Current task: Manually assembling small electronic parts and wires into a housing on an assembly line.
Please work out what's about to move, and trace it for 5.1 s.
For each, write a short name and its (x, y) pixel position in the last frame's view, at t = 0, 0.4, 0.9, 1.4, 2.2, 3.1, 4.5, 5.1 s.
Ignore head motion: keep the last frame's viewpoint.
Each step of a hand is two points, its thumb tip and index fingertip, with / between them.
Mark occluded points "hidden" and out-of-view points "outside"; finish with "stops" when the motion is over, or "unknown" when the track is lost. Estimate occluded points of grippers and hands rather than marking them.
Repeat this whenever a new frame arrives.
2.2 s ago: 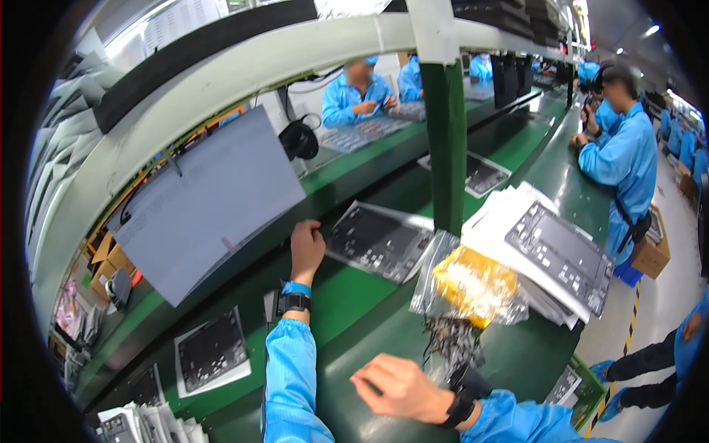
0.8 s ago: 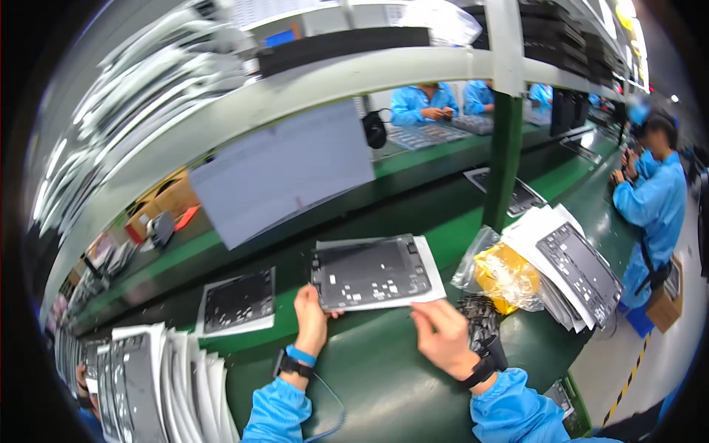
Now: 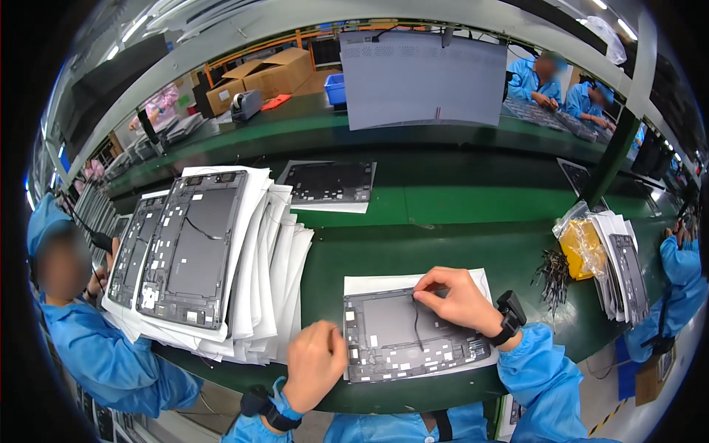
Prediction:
thin black flex cable: (418, 322) (430, 296) (397, 367) (401, 348) (407, 340) (412, 342) (407, 338) (412, 342)
left hand: (337, 332)/(334, 333) (409, 298)/(407, 291) (401, 289)/(403, 288) (395, 300)/(407, 294) (388, 315)/(408, 308) (392, 329)/(406, 316) (401, 324)/(402, 317) (402, 321)/(401, 316)
right hand: (419, 294)/(419, 291) (434, 288)/(437, 285) (414, 354)/(404, 345) (416, 334)/(410, 326) (424, 319)/(425, 315) (420, 319)/(418, 312) (417, 319)/(423, 315) (416, 321)/(422, 315)

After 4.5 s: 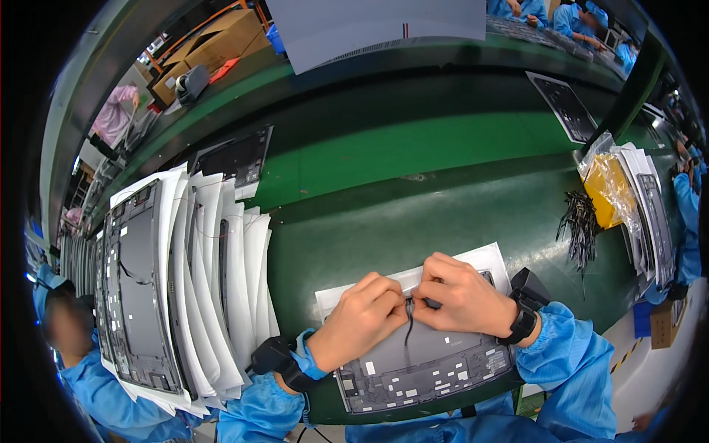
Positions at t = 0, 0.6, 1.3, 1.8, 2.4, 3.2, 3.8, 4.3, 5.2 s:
dark tablet housing on white sheet: (421, 347) (421, 347) (421, 347) (421, 347) (416, 350) (345, 137) (324, 144) stops
dark tablet housing on white sheet: (563, 106) (563, 106) (563, 106) (563, 106) (563, 106) (563, 106) (563, 106) (579, 107) (393, 315)
thin black flex cable: (409, 329) (416, 333) (421, 338) (417, 333) (403, 330) (341, 128) hidden hidden (317, 135)
left hand: (400, 310)/(398, 304) (400, 307)/(397, 301) (402, 310)/(397, 305) (397, 307)/(398, 300) (341, 322)/(351, 315) (303, 112)/(291, 118) (508, 116)/(496, 117) (511, 106)/(508, 112) (371, 355)/(369, 342)
right hand: (419, 302)/(425, 298) (417, 305)/(424, 298) (421, 303)/(429, 299) (422, 299)/(429, 295) (455, 263)/(453, 257) (572, 201)/(575, 213) (550, 216)/(558, 219) (556, 216)/(562, 220) (558, 211)/(565, 215)

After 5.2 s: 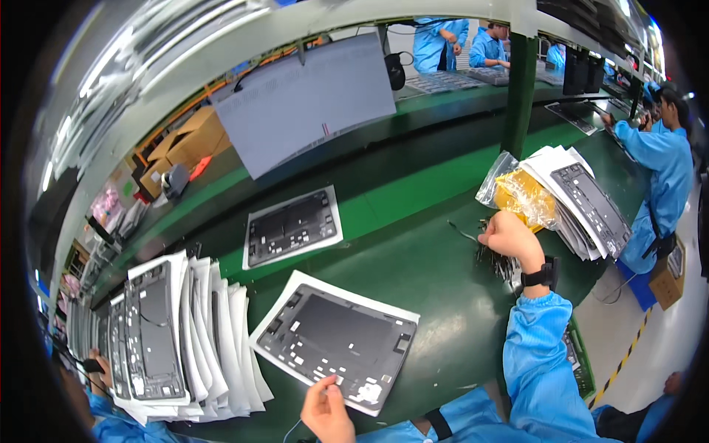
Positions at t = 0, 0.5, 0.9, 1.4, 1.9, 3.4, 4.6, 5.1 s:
dark tablet housing on white sheet: (338, 346) (360, 356) stops
thin black flex cable: (463, 231) (469, 249) (497, 239) (371, 341) (360, 349) stops
left hand: (336, 385)/(332, 374) (368, 396)/(374, 394) (324, 322)/(326, 320) (331, 328)/(332, 329) (345, 333)/(345, 326) (345, 343)/(347, 320) (352, 332)/(350, 322) (356, 332)/(350, 326)
right hand: (482, 239)/(492, 240) (484, 252)/(494, 248) (494, 226)/(498, 232) (382, 303)/(371, 298) (359, 328)/(354, 326) (372, 323)/(365, 317) (368, 322)/(370, 318) (368, 322)/(371, 318)

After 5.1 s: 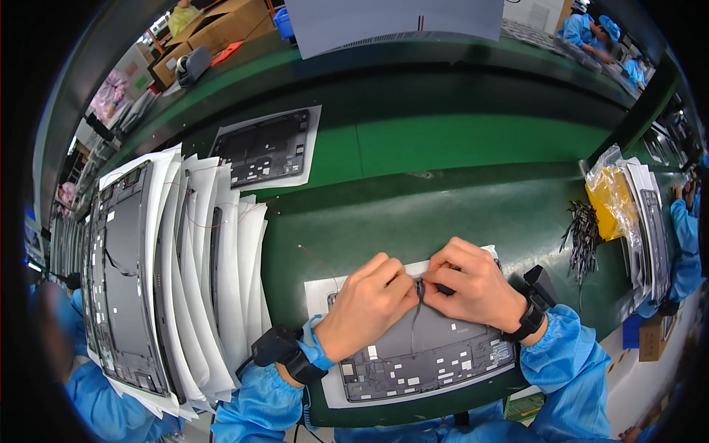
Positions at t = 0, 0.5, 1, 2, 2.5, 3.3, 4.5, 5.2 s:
dark tablet housing on white sheet: (423, 336) (423, 336) (423, 336) (429, 329) (430, 140) (466, 115) stops
thin black flex cable: (417, 317) (421, 319) (419, 321) (430, 310) (414, 123) hidden (390, 99) (390, 99)
thin black flex cable: hidden hidden hidden hidden hidden hidden (584, 238) (565, 232)
left hand: (409, 294)/(406, 287) (410, 291)/(405, 288) (408, 290)/(405, 288) (317, 311)/(307, 310) (308, 132)/(302, 116) (426, 121)/(431, 102) (568, 191)/(568, 185) (555, 215)/(558, 203)
right hand: (430, 285)/(437, 282) (430, 283)/(439, 281) (430, 282)/(442, 283) (470, 246)/(461, 245) (494, 219)/(487, 215) (576, 256)/(577, 257) (590, 248)/(592, 237) (572, 211)/(572, 197)

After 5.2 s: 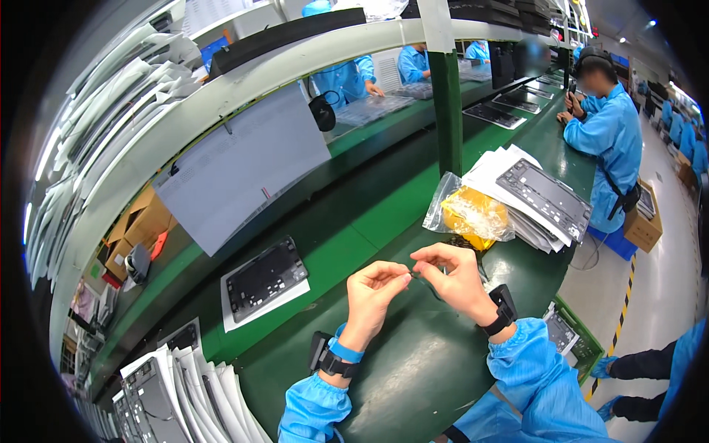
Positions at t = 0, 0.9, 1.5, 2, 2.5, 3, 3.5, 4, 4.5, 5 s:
dark tablet housing on white sheet: (544, 199) (544, 199) (546, 196) (525, 187) (527, 187) (533, 185) (531, 180) (536, 158) (344, 338) (359, 393)
thin black flex cable: (423, 282) hidden hidden hidden hidden hidden hidden hidden hidden (454, 302)
left hand: (406, 278)/(404, 268) (478, 170)/(472, 171) (487, 164)/(484, 163) (472, 168)/(464, 165) (471, 170)/(464, 169) (479, 178)/(470, 177) (476, 162)/(473, 168) (486, 150)/(490, 147) (235, 396)/(181, 326) (335, 436)/(306, 409)
right hand: (419, 265)/(413, 255) (369, 310)/(366, 288) (362, 316)/(355, 281) (374, 315)/(368, 288) (373, 316)/(368, 293) (368, 316)/(361, 290) (363, 318)/(360, 284) (368, 311)/(369, 294) (402, 274)/(399, 269) (438, 270)/(429, 266)

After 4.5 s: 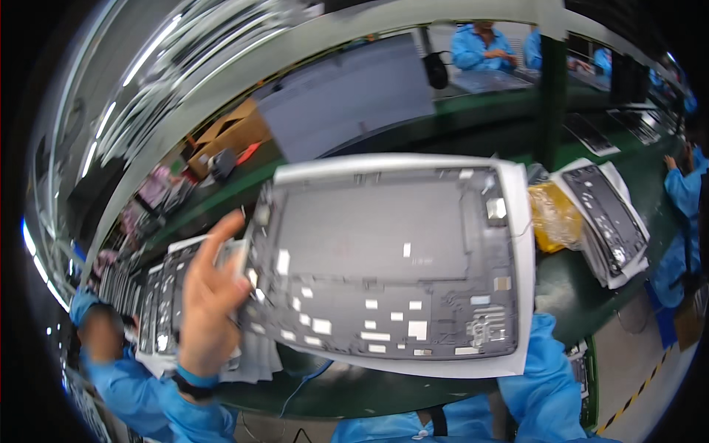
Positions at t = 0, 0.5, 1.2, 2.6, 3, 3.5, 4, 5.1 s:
dark tablet housing on white sheet: (379, 264) (374, 337) stops
thin black flex cable: hidden (506, 281) (386, 333) (392, 332) (393, 334) (389, 335) (387, 336) (378, 331)
left hand: (261, 280)/(243, 212) (334, 367)/(323, 332) (362, 311)/(364, 304) (366, 308)/(369, 303) (369, 316)/(374, 308) (368, 321)/(374, 310) (373, 311)/(369, 306) (321, 372)/(316, 362)
right hand: (466, 244)/(465, 238) (495, 246)/(489, 239) (389, 306)/(385, 301) (391, 306)/(389, 301) (391, 305)/(390, 302) (391, 305)/(389, 300) (390, 306)/(394, 302) (450, 349)/(461, 319)

